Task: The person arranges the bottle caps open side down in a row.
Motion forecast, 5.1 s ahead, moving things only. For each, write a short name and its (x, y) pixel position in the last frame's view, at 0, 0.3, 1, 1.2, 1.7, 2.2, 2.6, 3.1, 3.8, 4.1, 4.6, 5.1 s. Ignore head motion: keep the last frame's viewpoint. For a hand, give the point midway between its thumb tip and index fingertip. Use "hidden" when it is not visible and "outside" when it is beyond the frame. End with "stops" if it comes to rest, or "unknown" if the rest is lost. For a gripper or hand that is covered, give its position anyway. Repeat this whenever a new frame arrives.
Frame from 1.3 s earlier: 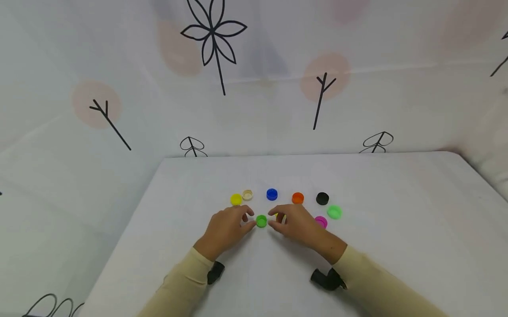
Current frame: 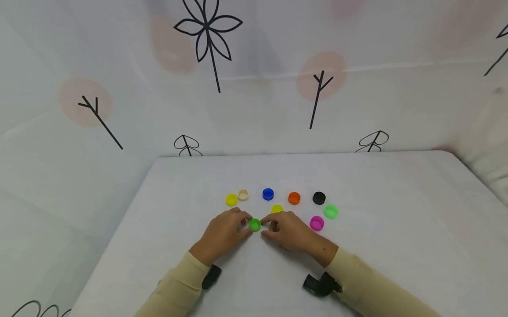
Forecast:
green bottle cap: (255, 225) (254, 225) (256, 225) (257, 225) (257, 221) (257, 219) (256, 219) (255, 219) (247, 229) (240, 235) (240, 244) (240, 246)
left hand: (259, 228) (260, 228) (262, 228) (263, 228) (262, 226) (262, 221) (261, 221) (260, 223) (253, 233) (247, 242) (246, 250) (245, 249)
right hand: (267, 231) (267, 232) (268, 229) (268, 230) (267, 225) (265, 223) (263, 221) (262, 223) (254, 233) (248, 241) (248, 247) (249, 246)

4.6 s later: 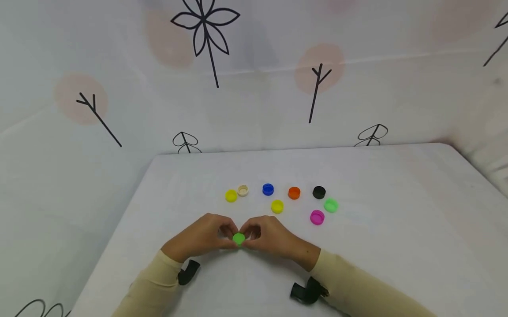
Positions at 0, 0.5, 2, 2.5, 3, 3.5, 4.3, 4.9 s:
yellow bottle cap: (231, 195) (231, 195) (231, 195) (231, 196) (231, 196) (231, 198) (236, 199) (251, 214)
left hand: (245, 244) (244, 244) (233, 207) (233, 198) (233, 198) (234, 200) (241, 203) (256, 219)
right hand: (247, 241) (248, 241) (249, 210) (240, 198) (239, 197) (240, 199) (245, 201) (260, 218)

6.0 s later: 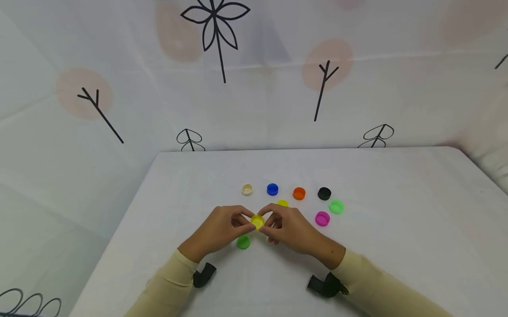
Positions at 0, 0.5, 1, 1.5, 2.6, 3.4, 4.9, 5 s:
yellow bottle cap: (257, 221) (257, 222) (258, 223) (258, 223) (259, 224) (257, 236) (258, 242) (258, 242)
left hand: (263, 225) (263, 224) (264, 225) (262, 227) (263, 228) (261, 240) (260, 234) (256, 224)
right hand: (266, 226) (266, 221) (269, 220) (268, 223) (267, 229) (266, 240) (269, 235) (269, 228)

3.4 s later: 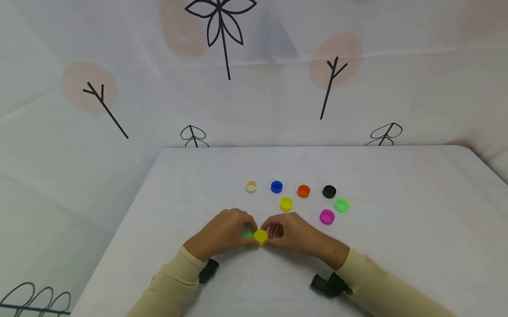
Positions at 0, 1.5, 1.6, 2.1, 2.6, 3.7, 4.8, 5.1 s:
cream white bottle cap: (251, 186) (251, 186) (251, 186) (251, 186) (250, 189) (249, 190) (255, 181) (262, 185)
left hand: (265, 240) (263, 233) (260, 224) (252, 197) (254, 193) (252, 193) (260, 182) (268, 186)
right hand: (269, 240) (272, 235) (272, 228) (264, 202) (260, 192) (256, 192) (262, 183) (271, 183)

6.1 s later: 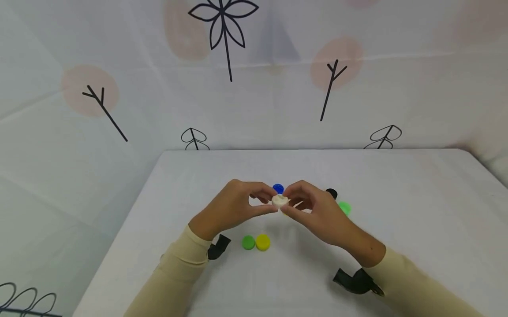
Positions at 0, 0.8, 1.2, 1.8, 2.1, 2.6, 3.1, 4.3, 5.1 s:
cream white bottle cap: (279, 201) (279, 220) (279, 231) (280, 238) stops
left hand: (284, 207) (286, 227) (285, 237) (284, 245) (284, 245) (285, 245) (285, 244) (287, 211) (290, 217)
right hand: (290, 204) (287, 226) (289, 237) (289, 244) (289, 244) (289, 244) (290, 244) (299, 205) (299, 213)

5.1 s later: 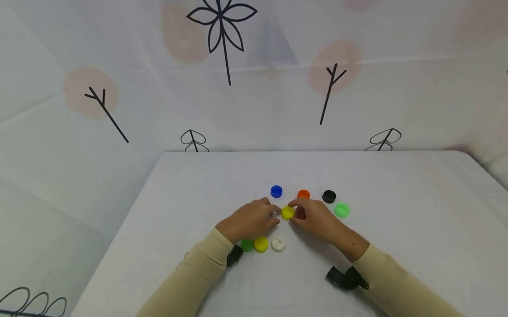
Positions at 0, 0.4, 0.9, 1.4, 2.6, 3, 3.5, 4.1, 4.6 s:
yellow bottle cap: (288, 213) (288, 213) (284, 211) (284, 206) (287, 200) (288, 203) (289, 203) (290, 206) (293, 216)
left hand: (287, 219) (288, 220) (286, 211) (286, 207) (291, 202) (292, 206) (293, 206) (295, 212) (297, 222)
right hand: (297, 215) (296, 216) (292, 215) (291, 210) (295, 199) (297, 203) (298, 204) (299, 209) (303, 222)

